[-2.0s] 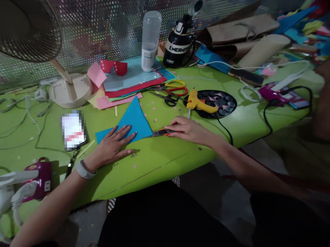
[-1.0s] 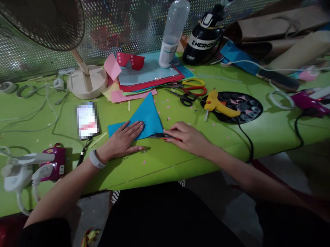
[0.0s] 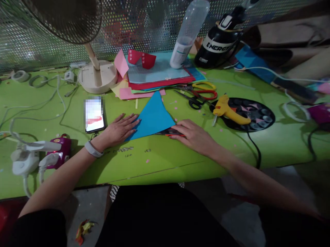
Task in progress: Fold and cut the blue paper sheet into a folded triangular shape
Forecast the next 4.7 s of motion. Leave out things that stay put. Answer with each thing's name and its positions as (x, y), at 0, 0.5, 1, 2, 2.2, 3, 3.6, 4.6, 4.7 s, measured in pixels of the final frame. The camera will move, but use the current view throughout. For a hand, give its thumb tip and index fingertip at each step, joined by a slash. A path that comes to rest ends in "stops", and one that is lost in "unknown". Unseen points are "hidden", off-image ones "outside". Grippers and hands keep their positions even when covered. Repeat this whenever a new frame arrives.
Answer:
folded blue paper sheet: (154, 118) (153, 119) (152, 120) (150, 121) (151, 121) (155, 121) (158, 124) (148, 117) (149, 116)
orange utility knife: (170, 133) (169, 137) (166, 139) (157, 139) (158, 139) (165, 142) (189, 129) (179, 111) (183, 108)
left hand: (134, 132)/(140, 120) (135, 132)/(140, 121) (129, 129)/(138, 119) (126, 134)/(136, 125) (127, 140)/(135, 127) (131, 145)/(142, 132) (147, 160)/(158, 151) (164, 154)/(172, 134) (165, 155)/(173, 134)
right hand: (172, 136)/(169, 130) (167, 139)/(163, 133) (164, 142)/(158, 136) (155, 143)/(151, 137) (156, 143)/(153, 136) (166, 146)/(162, 138) (188, 132)/(186, 125) (185, 110)/(180, 107) (190, 110)/(184, 107)

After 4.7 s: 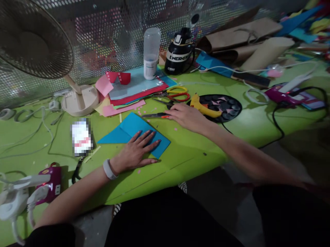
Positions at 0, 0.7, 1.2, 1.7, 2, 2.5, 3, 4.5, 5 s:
folded blue paper sheet: (134, 129) (131, 126) (130, 126) stops
orange utility knife: (163, 116) (201, 153) (195, 149) (196, 152) (195, 155) (193, 149) (190, 145) (188, 141) (186, 141)
left hand: (156, 163)/(159, 141) (154, 154)/(153, 131) (154, 155)/(155, 132) (153, 153)/(154, 133) (149, 144)/(153, 133) (151, 148)/(153, 133) (147, 144)/(152, 133) (149, 147)/(155, 134) (149, 147)/(154, 133)
right hand: (168, 117)/(164, 114) (204, 156)/(192, 151) (197, 160)/(186, 149) (197, 162)/(189, 154) (198, 168)/(189, 157) (193, 159)/(187, 150) (189, 154)/(186, 147) (192, 146)/(187, 139) (190, 145)/(184, 138)

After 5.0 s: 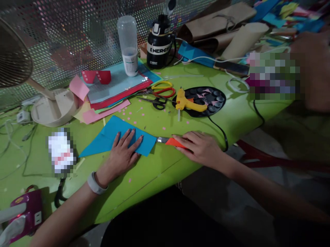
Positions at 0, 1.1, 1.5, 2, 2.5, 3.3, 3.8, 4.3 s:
folded blue paper sheet: (113, 132) (114, 132) (113, 134) (110, 136) (113, 135) (117, 142) stops
orange utility knife: (174, 143) (169, 143) (174, 137) (152, 158) stops
blue paper offcut strip: hidden hidden hidden (142, 151) (155, 83) (113, 118) (112, 118) (110, 113)
left hand: (139, 153)/(142, 137) (139, 153)/(140, 137) (135, 152)/(143, 139) (130, 150)/(138, 136) (134, 148)/(127, 130) (106, 127)/(78, 116) (95, 123)/(88, 117) (92, 114)/(81, 110)
right hand: (179, 145)/(173, 139) (175, 145)/(171, 136) (177, 137)/(175, 129) (150, 143)/(141, 138) (154, 97)/(154, 98) (124, 114)/(123, 113) (126, 110)/(128, 112) (121, 103)/(124, 103)

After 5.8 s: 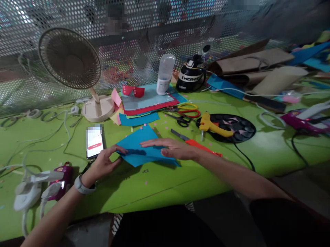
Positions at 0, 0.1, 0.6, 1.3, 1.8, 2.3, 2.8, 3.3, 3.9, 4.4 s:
folded blue paper sheet: (144, 146) (144, 146) (145, 152) (144, 153) (140, 147) (144, 147) (143, 149) (146, 156) (148, 163) (144, 154)
left hand: (121, 157)/(125, 153) (121, 157)/(125, 154) (121, 158)/(122, 155) (124, 155)/(125, 145) (129, 147)/(129, 136) (124, 159)/(133, 157) (95, 124)/(96, 124) (146, 173)/(148, 157) (144, 180)/(144, 157) (141, 167)/(137, 163)
right hand: (155, 157)/(141, 148) (148, 158)/(134, 145) (161, 142)/(149, 134) (173, 155)/(157, 144) (165, 155)/(154, 152) (170, 149)/(158, 148) (169, 148)/(171, 158) (173, 162)/(159, 159) (161, 161)/(153, 164) (151, 160)/(155, 164)

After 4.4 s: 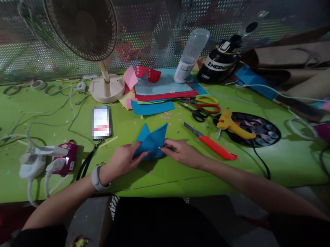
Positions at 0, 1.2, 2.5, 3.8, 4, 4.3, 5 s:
folded blue paper sheet: (152, 143) (146, 149) (157, 115) (143, 118) (143, 119) (141, 119) (134, 113)
black-handled scissors: (195, 113) (195, 113) (195, 113) (194, 110) (195, 111) (199, 116) (185, 121)
left hand: (148, 156)/(143, 150) (149, 130)/(149, 133) (162, 124)/(156, 119) (150, 126)/(144, 122) (150, 126)/(144, 122) (148, 125)/(144, 122) (142, 120)/(135, 114)
right hand: (159, 150)/(162, 154) (157, 144)/(152, 133) (181, 113)/(179, 118) (195, 115)/(200, 113) (197, 118)/(201, 118) (199, 122)/(201, 121) (187, 130)/(190, 123)

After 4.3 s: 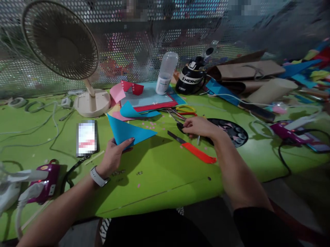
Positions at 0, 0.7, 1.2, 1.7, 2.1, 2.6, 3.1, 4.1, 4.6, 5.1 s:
folded blue paper sheet: (127, 133) (120, 128) (120, 127) (121, 127) (121, 127) (121, 127) (120, 127) (123, 130) stops
black-handled scissors: (180, 126) (167, 132) (167, 132) (167, 132) (167, 132) (166, 132) stops
left hand: (134, 139)/(130, 135) (127, 135)/(122, 129) (128, 135)/(122, 128) (128, 135)/(122, 129) (128, 136)/(123, 129) (128, 135)/(124, 131) (128, 136)/(123, 131) (129, 138)/(124, 132) stops
right hand: (182, 131)/(183, 130) (171, 140)/(172, 133) (171, 140)/(173, 133) (171, 139)/(172, 133) (171, 138)/(172, 132) (171, 138)/(172, 132) (171, 138)/(173, 134) stops

